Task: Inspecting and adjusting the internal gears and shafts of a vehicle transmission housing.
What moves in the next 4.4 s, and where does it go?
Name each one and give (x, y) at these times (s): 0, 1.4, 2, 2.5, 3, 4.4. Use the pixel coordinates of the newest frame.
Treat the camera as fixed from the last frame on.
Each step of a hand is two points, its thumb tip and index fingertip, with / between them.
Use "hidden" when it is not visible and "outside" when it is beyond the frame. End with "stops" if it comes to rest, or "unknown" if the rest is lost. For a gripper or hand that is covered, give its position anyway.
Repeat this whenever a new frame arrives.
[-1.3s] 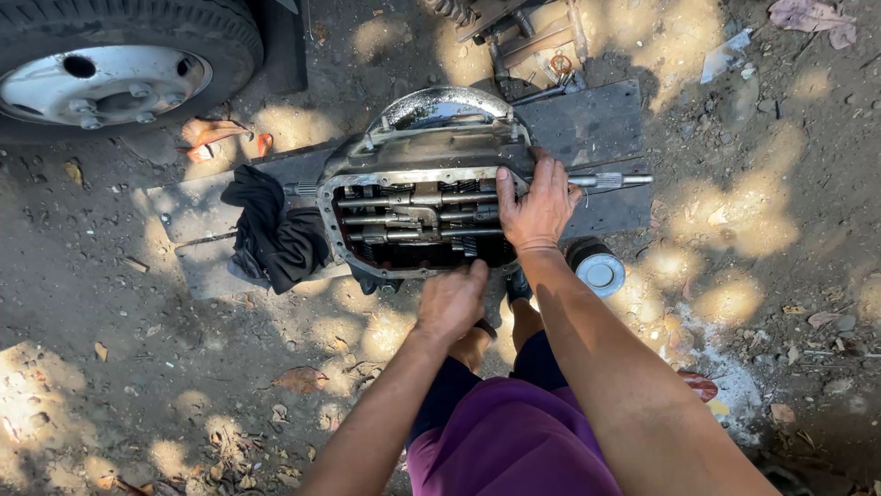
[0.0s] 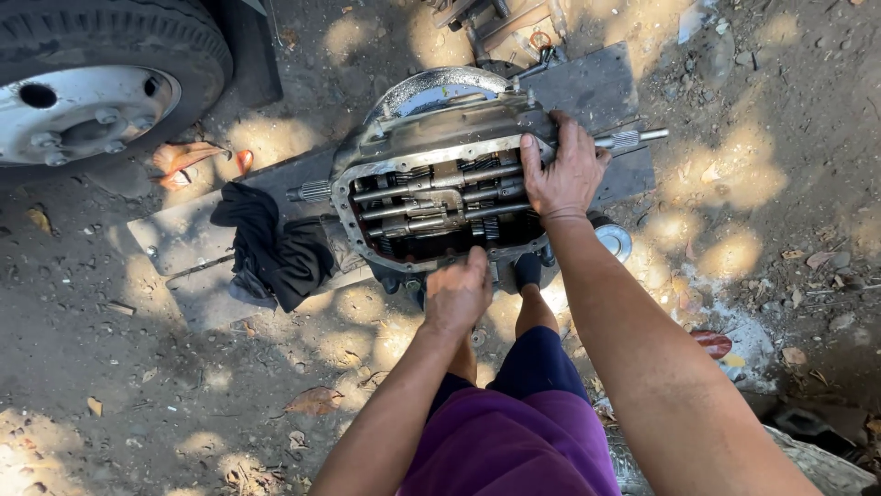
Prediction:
left hand: (485, 273)/(480, 265) (517, 267)/(512, 254) (513, 274)/(501, 274) (486, 262)/(478, 264) (491, 264)/(484, 264) (504, 257)/(493, 260)

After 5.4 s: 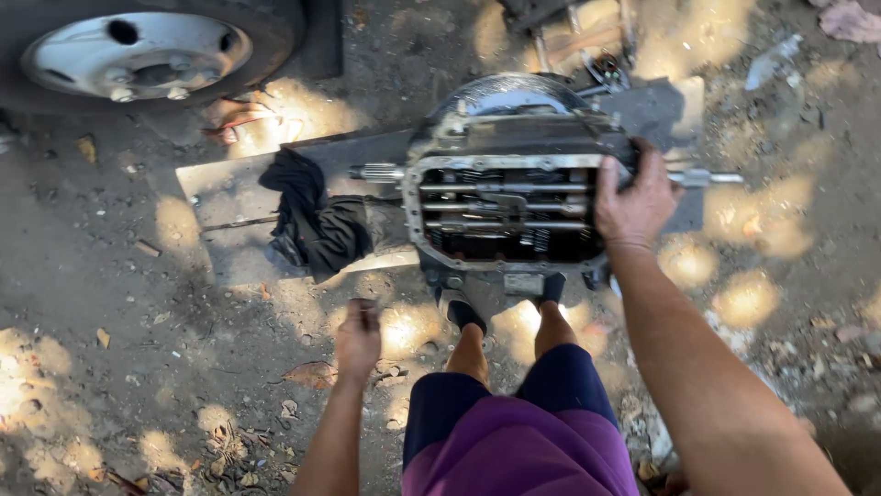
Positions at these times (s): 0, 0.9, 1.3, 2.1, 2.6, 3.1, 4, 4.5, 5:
small metal scraper blade: (366, 314) (369, 278) (371, 261) hidden hidden hidden hidden hidden (404, 191)
left hand: (376, 309)/(376, 310) (313, 241)/(292, 263) (383, 253)/(376, 248) (415, 250)/(419, 257) (426, 249)/(428, 260) (420, 256)/(420, 261) (470, 269)/(459, 279) (465, 263)/(460, 271) (404, 193)/(402, 201)

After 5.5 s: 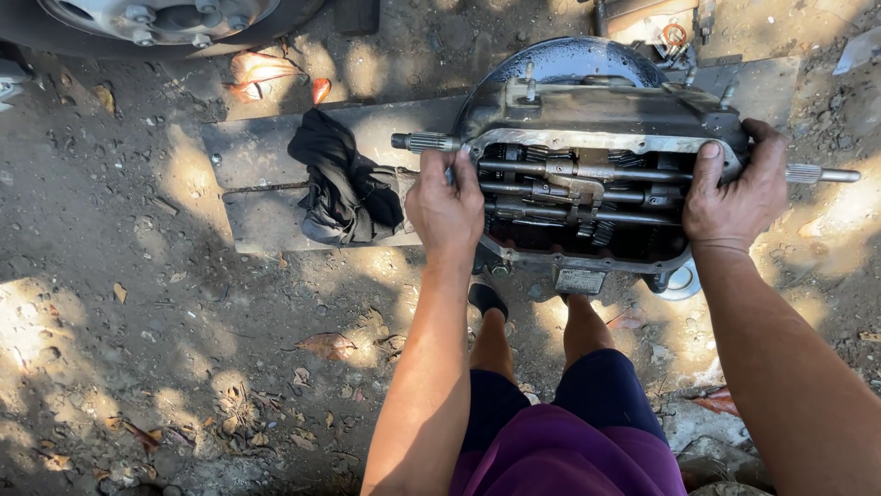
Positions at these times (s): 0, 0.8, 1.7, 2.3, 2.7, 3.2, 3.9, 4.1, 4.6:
small metal scraper blade: (458, 154) (440, 169) (484, 143) (518, 133) (479, 137) (491, 136) hidden hidden hidden
left hand: (459, 153)/(459, 161) (447, 157)/(447, 155) (479, 147)/(481, 149) (511, 148)/(508, 148) (482, 142)/(478, 148) (494, 137)/(489, 144) (498, 134)/(492, 145) (514, 147)/(499, 147) (525, 145)/(512, 144)
right hand: (711, 141)/(748, 121) (709, 142)/(748, 120) (710, 147)/(748, 124) (706, 147)/(746, 124) (707, 146)/(750, 123) (707, 143)/(749, 122) (638, 157)/(715, 92) (532, 152)/(574, 87) (529, 146)/(569, 89)

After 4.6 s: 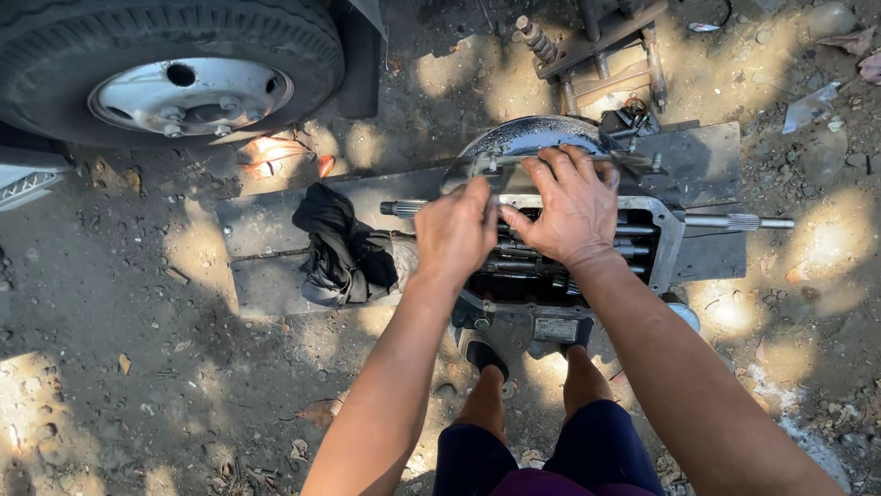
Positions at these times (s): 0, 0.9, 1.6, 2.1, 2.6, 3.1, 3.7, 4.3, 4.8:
left hand: (492, 208)/(481, 207) (487, 214)/(475, 212) (473, 213)/(461, 218) (496, 217)/(482, 220) (482, 215)/(471, 217) (488, 221)/(478, 218) (489, 217)/(479, 216) (492, 218)/(484, 215) (503, 212)/(494, 212)

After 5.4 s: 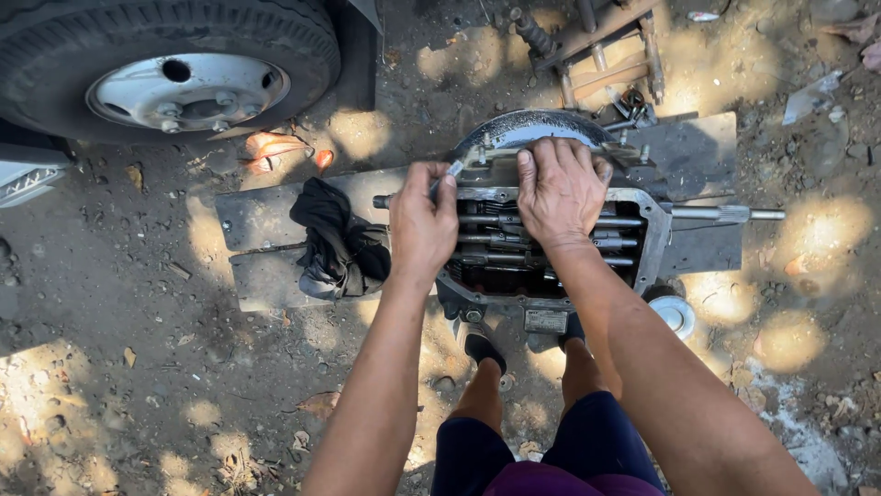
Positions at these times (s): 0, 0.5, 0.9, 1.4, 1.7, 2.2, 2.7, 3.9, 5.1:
open metal transmission housing: (546, 225) (529, 241) (521, 252) (521, 226) (523, 222) (521, 219) (522, 221) stops
small metal scraper blade: (453, 169) (569, 215) (502, 211) (438, 208) (468, 195) (470, 193) (458, 197) hidden hidden
left hand: (448, 180)/(449, 175) (573, 223)/(585, 214) (527, 318)/(533, 314) (450, 209)/(442, 210) (471, 195)/(463, 200) (473, 195)/(462, 203) (461, 199)/(452, 209) (461, 205)/(450, 212) (482, 197)/(471, 203)
right hand: (520, 154)/(530, 152) (606, 177)/(598, 194) (661, 239)/(681, 229) (479, 209)/(493, 150) (483, 208)/(502, 142) (480, 208)/(503, 143) (481, 206)/(505, 144) (482, 210)/(509, 150) (494, 215)/(504, 150)

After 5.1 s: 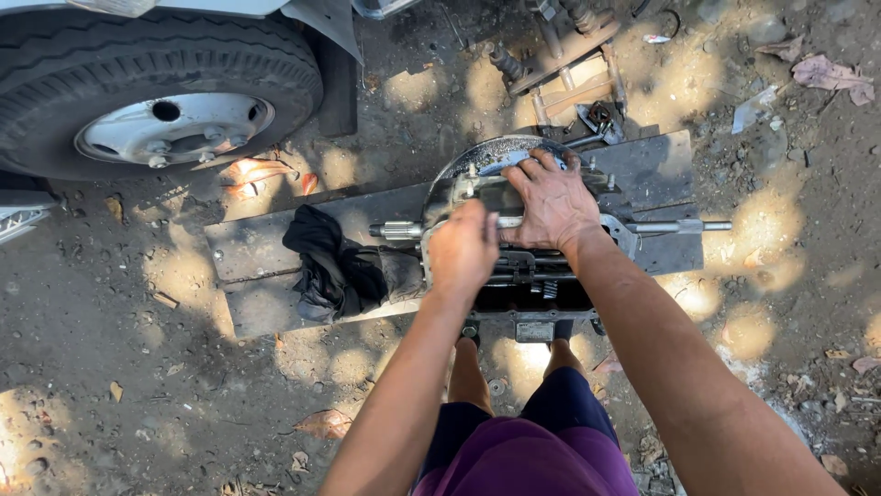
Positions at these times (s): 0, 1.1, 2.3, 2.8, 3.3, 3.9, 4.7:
left hand: (492, 219)/(481, 225) (479, 225)/(466, 236) (489, 231)/(485, 230) (505, 224)/(497, 222) (496, 219)/(497, 221) (482, 228)/(476, 235) (486, 227)/(474, 235)

